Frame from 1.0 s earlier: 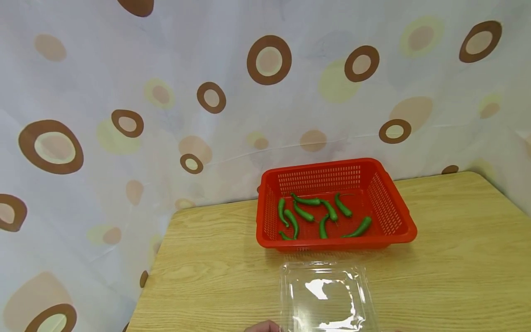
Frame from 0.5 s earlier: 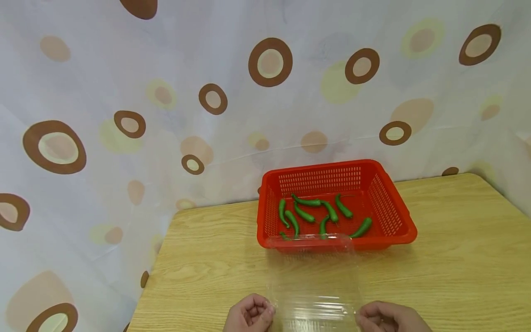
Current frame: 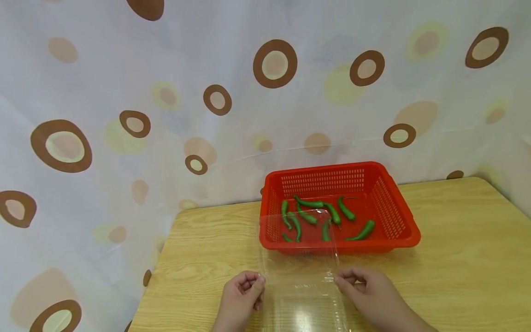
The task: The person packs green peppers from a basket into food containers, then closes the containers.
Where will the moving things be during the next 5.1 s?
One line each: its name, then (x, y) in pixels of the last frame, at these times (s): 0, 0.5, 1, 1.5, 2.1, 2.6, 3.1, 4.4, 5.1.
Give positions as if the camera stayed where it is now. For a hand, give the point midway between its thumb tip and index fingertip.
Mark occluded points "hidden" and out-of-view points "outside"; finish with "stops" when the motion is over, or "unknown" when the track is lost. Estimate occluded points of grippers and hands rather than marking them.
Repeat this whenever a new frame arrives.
clear plastic clamshell container: (302, 281) (301, 284) (300, 286) (301, 286) (302, 287) (302, 286) (300, 286) (301, 284) (289, 285)
green pepper: (346, 209) (346, 209) (346, 209) (346, 209) (346, 209) (346, 209) (346, 209) (341, 174) (283, 272)
left hand: (272, 273) (274, 272) (275, 277) (272, 298) stops
right hand: (337, 275) (333, 271) (332, 271) (331, 269) (344, 239) (336, 176) (344, 200) (348, 192) (302, 278)

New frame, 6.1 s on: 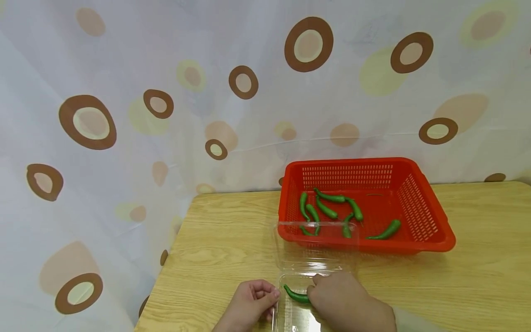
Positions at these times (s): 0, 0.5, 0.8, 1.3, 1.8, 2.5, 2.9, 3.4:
right hand: (325, 296) (325, 299) (320, 293) (326, 171) (329, 174) (340, 198) (340, 200) unknown

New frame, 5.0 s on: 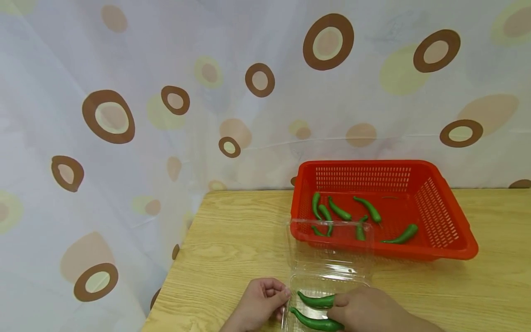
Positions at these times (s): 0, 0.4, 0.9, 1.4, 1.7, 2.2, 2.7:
clear plastic clamshell container: (330, 280) (330, 281) (330, 280) (330, 280) (330, 280) (313, 279) hidden
right hand: (337, 324) (343, 324) (347, 316) (345, 315) (344, 315) (319, 267) unknown

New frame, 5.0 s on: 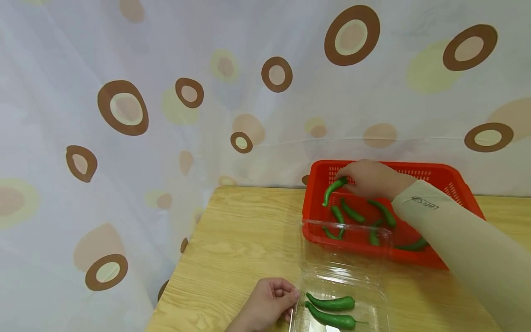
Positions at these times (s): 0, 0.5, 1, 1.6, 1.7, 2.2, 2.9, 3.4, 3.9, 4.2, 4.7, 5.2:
green pepper: (333, 187) (333, 183) (327, 282) (333, 325) (332, 323) outside outside outside outside stops
right hand: (343, 186) (350, 191) (345, 273) (346, 313) (347, 313) (346, 324) (348, 330) (348, 329) (347, 287) (360, 198) (348, 170) (351, 206)

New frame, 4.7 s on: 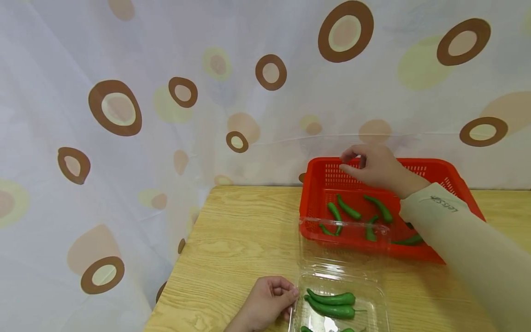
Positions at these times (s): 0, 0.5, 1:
right hand: (344, 167) (348, 203) unknown

